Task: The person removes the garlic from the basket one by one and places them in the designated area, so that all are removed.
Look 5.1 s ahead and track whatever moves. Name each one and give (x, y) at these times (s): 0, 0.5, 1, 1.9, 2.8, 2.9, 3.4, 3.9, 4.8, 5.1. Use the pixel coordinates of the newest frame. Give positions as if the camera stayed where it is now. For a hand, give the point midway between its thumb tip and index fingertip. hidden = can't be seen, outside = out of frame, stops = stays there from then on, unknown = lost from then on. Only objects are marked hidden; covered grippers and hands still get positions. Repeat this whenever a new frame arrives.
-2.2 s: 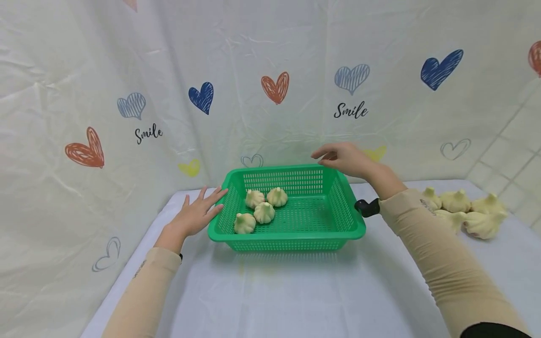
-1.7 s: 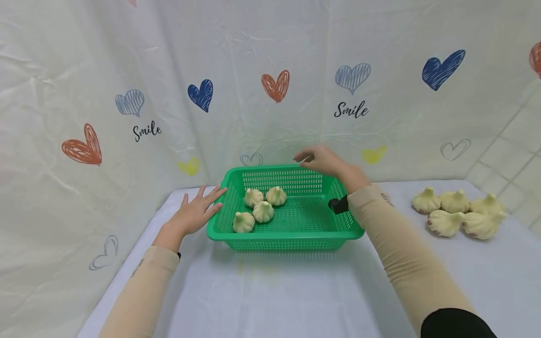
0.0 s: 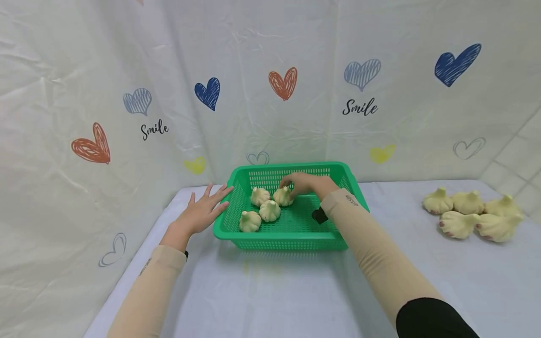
white garlic bulb: (283, 196) (284, 196) (284, 197) (282, 197) (287, 192) (287, 190) (294, 187) (308, 185) (351, 187) (374, 189)
right hand: (291, 195) (291, 195) (288, 196) (286, 197) (292, 194) (292, 192) (300, 187) (315, 186) (360, 189) (384, 191)

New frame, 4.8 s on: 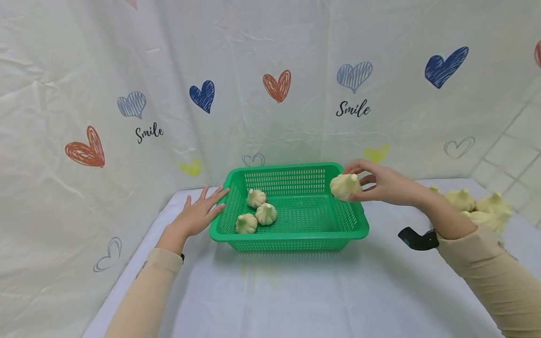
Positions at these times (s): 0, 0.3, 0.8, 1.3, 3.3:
white garlic bulb: (344, 187) (367, 189) (402, 194) (441, 195) hidden
right hand: (353, 189) (377, 191) (414, 195) (450, 192) unknown

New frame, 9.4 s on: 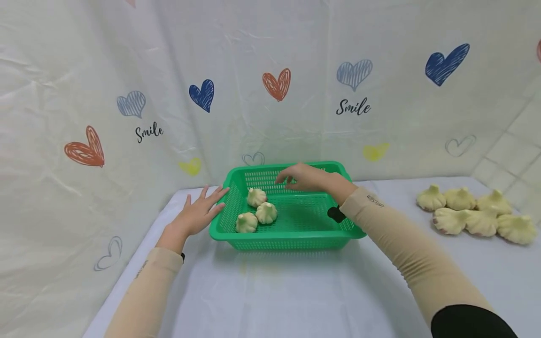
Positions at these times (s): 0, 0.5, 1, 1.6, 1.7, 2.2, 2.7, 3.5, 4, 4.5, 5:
white garlic bulb: (266, 213) (266, 213) (266, 213) (266, 212) (266, 212) (272, 208) (279, 197) (289, 189) (310, 191) (335, 195) (358, 201)
right hand: (287, 188) (280, 204) (271, 210) (271, 211) (272, 210) (278, 207) (285, 195) (296, 188) (318, 189) (343, 194) (366, 200)

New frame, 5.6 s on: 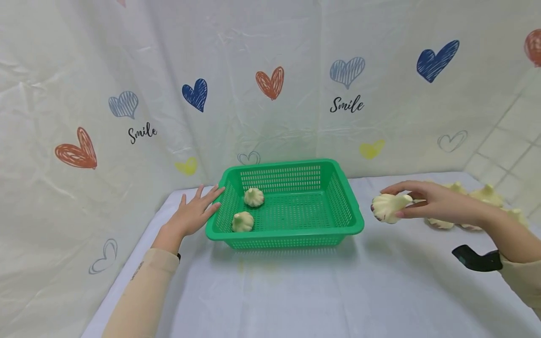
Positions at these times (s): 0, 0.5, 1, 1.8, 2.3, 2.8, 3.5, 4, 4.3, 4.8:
white garlic bulb: (388, 207) (416, 216) (442, 223) (452, 234) (452, 234) (454, 235) stops
right hand: (397, 205) (426, 214) (453, 222) (458, 231) (458, 233) unknown

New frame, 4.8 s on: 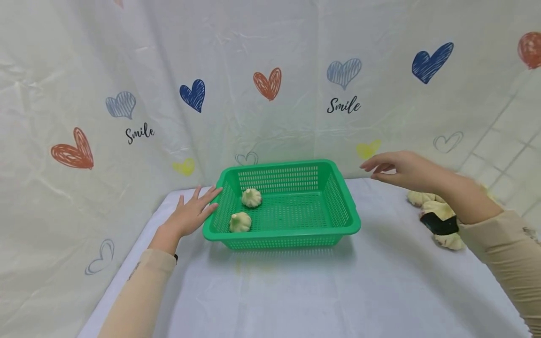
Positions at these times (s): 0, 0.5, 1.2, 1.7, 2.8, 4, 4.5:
white garlic bulb: (240, 223) (240, 223) (240, 223) (240, 223) (240, 222) (251, 210) (264, 199)
right hand: (375, 175) (334, 171) (282, 187) (261, 202) (244, 220) (256, 210) (271, 198)

